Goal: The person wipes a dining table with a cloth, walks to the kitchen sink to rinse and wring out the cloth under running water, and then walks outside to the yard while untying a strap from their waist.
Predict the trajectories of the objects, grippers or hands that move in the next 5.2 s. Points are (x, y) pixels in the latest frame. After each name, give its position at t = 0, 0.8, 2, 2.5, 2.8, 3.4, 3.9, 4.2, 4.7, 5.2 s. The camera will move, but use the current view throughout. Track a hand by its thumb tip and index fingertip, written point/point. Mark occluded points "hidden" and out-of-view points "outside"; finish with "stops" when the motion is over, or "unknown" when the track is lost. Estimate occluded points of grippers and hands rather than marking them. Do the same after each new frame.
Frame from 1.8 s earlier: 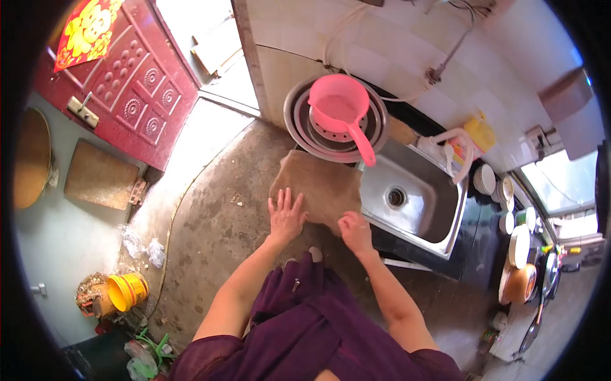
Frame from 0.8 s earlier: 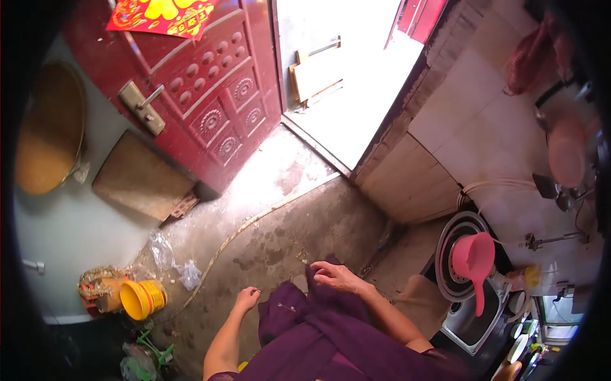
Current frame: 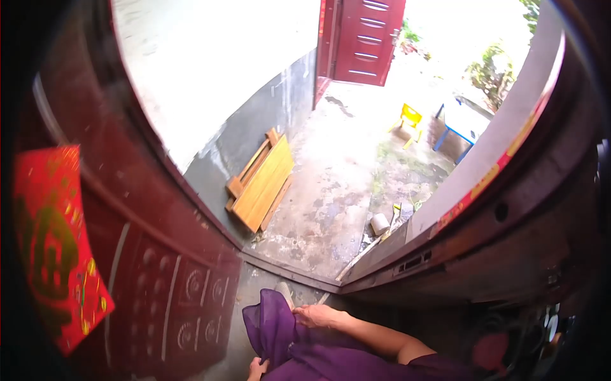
black waist bag with strap: hidden hidden hidden hidden hidden hidden (403, 59) (413, 59) (425, 60) (430, 63)
left hand: (267, 359)/(262, 360) (303, 156)/(305, 160) (353, 79)/(353, 81) (375, 62)/(376, 64) (384, 62)/(386, 63) (393, 55)/(393, 55) (403, 58)/(403, 60) (413, 60)/(414, 60) (428, 62)/(429, 63) (431, 62)/(431, 63)
right hand: (299, 323)/(295, 314) (319, 167)/(315, 166) (366, 87)/(365, 89) (389, 71)/(388, 72) (394, 68)/(393, 69) (406, 65)/(406, 67) (420, 69)/(419, 71) (426, 70)/(426, 71) (432, 64)/(431, 65) (433, 64)/(433, 65)

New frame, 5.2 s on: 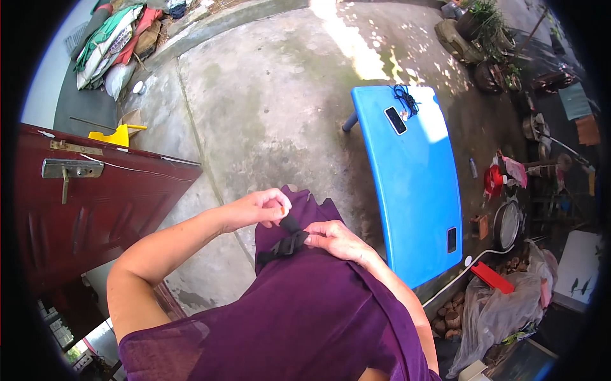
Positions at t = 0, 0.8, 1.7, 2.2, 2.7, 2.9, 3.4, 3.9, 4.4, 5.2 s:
black waist bag with strap: (285, 245) (282, 234) (288, 232) (289, 237) (279, 254) (262, 244) (261, 240) (253, 262) (248, 254) (258, 245)
left hand: (284, 215)/(289, 209) (278, 218)/(285, 214) (292, 239)/(285, 229) (282, 242)/(274, 244) (278, 267)/(272, 260) (259, 238)/(249, 235) (255, 241)/(256, 230) (253, 237)/(262, 245) (244, 220)/(250, 225) (250, 249)/(253, 243)
right hand: (306, 240)/(308, 241) (298, 211)/(299, 222) (299, 210)/(296, 214) (327, 185)/(323, 189) (302, 196)/(303, 202) (282, 248)/(283, 231) (286, 226)/(283, 217) (286, 228)/(280, 219) (279, 228)/(276, 227) (286, 215)/(283, 220)

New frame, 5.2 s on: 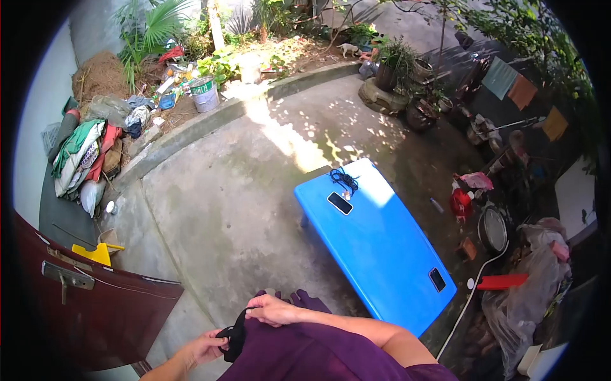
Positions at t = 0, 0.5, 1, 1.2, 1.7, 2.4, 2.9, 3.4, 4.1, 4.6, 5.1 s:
black waist bag with strap: (234, 340) (230, 336) (236, 331) (232, 332) (240, 335) (235, 340) (233, 340) (232, 337) (230, 334) (229, 343) (263, 283)
left hand: (229, 344)/(231, 340) (219, 332)/(229, 334) (227, 335)/(234, 337) (232, 340)/(234, 338) (233, 343)/(234, 341) (212, 338)/(221, 347) (222, 344)/(233, 351) (227, 328)/(232, 331) (220, 319)/(224, 322) (220, 330)/(225, 332) (227, 344)/(229, 345)
right hand: (248, 314)/(247, 318) (242, 327)/(248, 330) (242, 312)/(249, 323) (241, 322)/(249, 329) (245, 324)/(251, 328) (243, 321)/(251, 326) (244, 327)/(252, 332) (232, 339)/(225, 328) (233, 345)/(226, 332) (235, 348)/(226, 335) (259, 270)/(260, 270)

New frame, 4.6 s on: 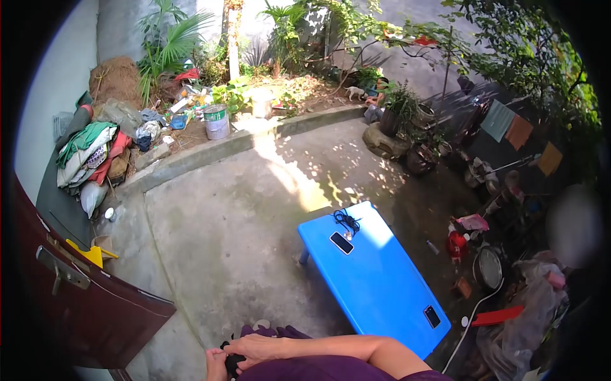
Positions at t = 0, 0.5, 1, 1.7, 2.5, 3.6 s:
black waist bag with strap: (233, 363) (279, 306) (382, 341) hidden hidden (356, 294)
left hand: (224, 350)/(227, 353) (224, 366)/(226, 368) (226, 346)/(228, 347) (226, 355)/(226, 354) (226, 370)/(226, 367) (324, 273)/(315, 270)
right hand: (242, 367)/(233, 354) (276, 294)/(276, 294) (391, 327)/(386, 334) (341, 355)/(340, 361) (342, 374)/(341, 380) (359, 302)/(356, 308)

